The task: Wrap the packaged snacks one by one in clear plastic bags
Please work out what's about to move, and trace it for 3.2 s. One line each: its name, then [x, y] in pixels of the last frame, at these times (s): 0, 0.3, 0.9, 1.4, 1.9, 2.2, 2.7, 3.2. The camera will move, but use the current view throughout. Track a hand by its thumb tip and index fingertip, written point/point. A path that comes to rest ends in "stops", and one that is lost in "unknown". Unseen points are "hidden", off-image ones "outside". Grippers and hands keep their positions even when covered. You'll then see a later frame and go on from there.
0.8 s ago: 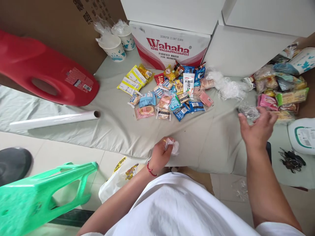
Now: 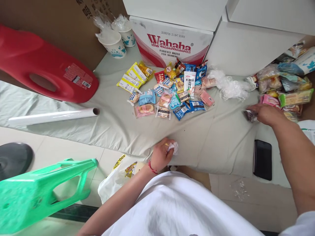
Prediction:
small clear plastic bag: [173, 147] [173, 148] [170, 143] [175, 143] [176, 142] [174, 144] [177, 140] [172, 143]
dark brown snack packet in clear wrap: [251, 115] [265, 110] [259, 108] [258, 114] stops
left hand: [170, 147]/[176, 144] [171, 148]/[176, 144] [169, 141]/[171, 140] [175, 140]/[173, 142] [169, 143]/[168, 138] [171, 144]/[171, 143] [165, 141]/[165, 140] [166, 141]/[167, 139]
right hand: [259, 117]/[246, 111] [263, 116]/[273, 110] [256, 109]/[264, 105] [187, 146]/[188, 128] [184, 138]/[187, 138] [184, 140]/[183, 140] [188, 140]/[190, 141] [189, 142]/[191, 136]

